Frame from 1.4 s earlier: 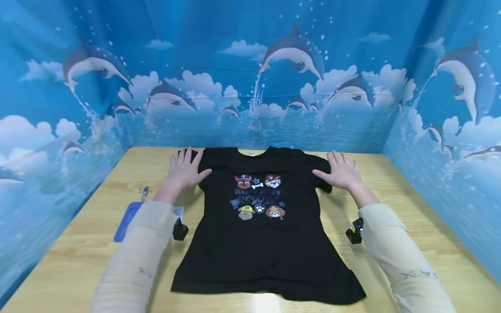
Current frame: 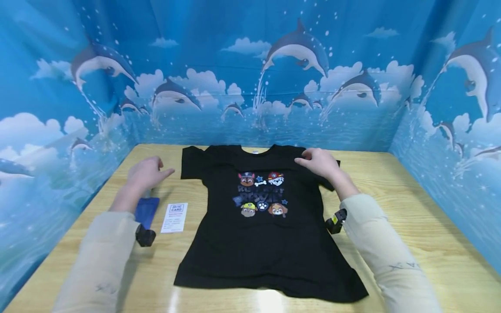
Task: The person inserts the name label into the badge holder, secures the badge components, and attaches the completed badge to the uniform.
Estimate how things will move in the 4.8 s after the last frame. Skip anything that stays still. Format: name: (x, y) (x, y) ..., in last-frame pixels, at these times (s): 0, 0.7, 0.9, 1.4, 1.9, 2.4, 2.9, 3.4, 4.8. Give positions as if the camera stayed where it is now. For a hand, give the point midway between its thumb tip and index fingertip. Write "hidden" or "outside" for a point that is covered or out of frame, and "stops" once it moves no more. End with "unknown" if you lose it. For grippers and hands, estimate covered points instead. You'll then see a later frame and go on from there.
blue plastic badge holder: (146, 212) (146, 212) (146, 212) (146, 212) (136, 219) (135, 218) (135, 219) (134, 223) (145, 203)
left hand: (166, 170) (150, 181) (146, 187) (139, 200) (139, 203) (140, 205) (140, 206) (137, 208) (144, 181)
right hand: (298, 157) (276, 161) (270, 162) (258, 165) (247, 167) (233, 172) (225, 175) (218, 177) (191, 177)

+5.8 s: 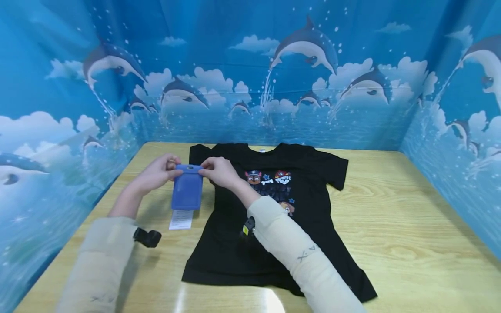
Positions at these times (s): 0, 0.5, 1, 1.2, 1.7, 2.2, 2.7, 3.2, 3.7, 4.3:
blue plastic badge holder: (187, 188) (199, 183) (212, 179) (217, 177) (228, 176) (240, 176) (252, 176) (265, 178) (272, 178) (273, 180)
left hand: (180, 167) (191, 164) (204, 159) (210, 157) (221, 156) (234, 155) (247, 155) (260, 160) (267, 164) (269, 167)
right hand: (198, 170) (209, 166) (221, 162) (227, 161) (238, 160) (250, 161) (263, 162) (275, 164) (281, 165) (282, 167)

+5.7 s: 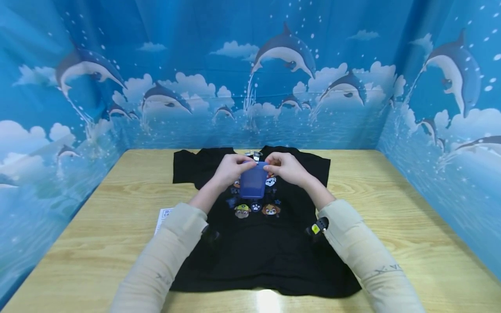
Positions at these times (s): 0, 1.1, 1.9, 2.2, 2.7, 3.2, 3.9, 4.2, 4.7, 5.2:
right hand: (263, 166) (262, 159) (258, 161) (258, 160) (258, 159) (255, 159) (254, 158) stops

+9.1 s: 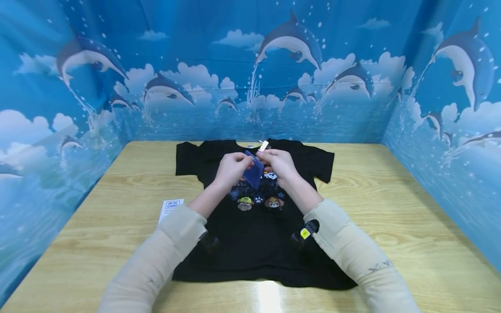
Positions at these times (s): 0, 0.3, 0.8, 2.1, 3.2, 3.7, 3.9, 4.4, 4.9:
blue plastic badge holder: (254, 171) (254, 170) (253, 175) (255, 179) (253, 184) (247, 177) (246, 174) (250, 169) (253, 169)
metal badge clip with strap: (264, 146) (265, 147) (265, 147) (260, 144) (244, 150) (232, 145) (229, 144) (226, 148) (225, 150)
left hand: (252, 161) (250, 162) (251, 163) (249, 156) (248, 158) (237, 151) (235, 150) (233, 153) (232, 155)
right hand: (257, 153) (259, 152) (258, 152) (257, 158) (256, 169) (257, 179) (259, 181) (267, 171) (268, 170)

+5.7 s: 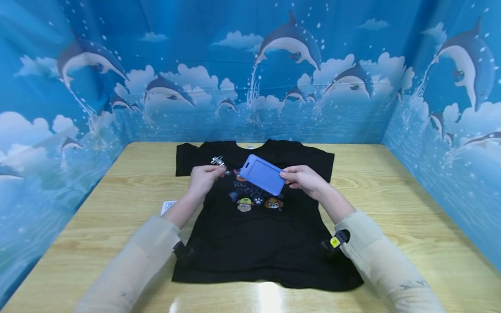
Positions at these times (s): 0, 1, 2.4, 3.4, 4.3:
blue plastic badge holder: (263, 175) (266, 187) (269, 190) (258, 179) (255, 180)
metal badge clip with strap: (218, 163) (216, 191) hidden (219, 204) (219, 204)
left hand: (224, 169) (216, 198) (247, 193) (238, 180) (235, 179)

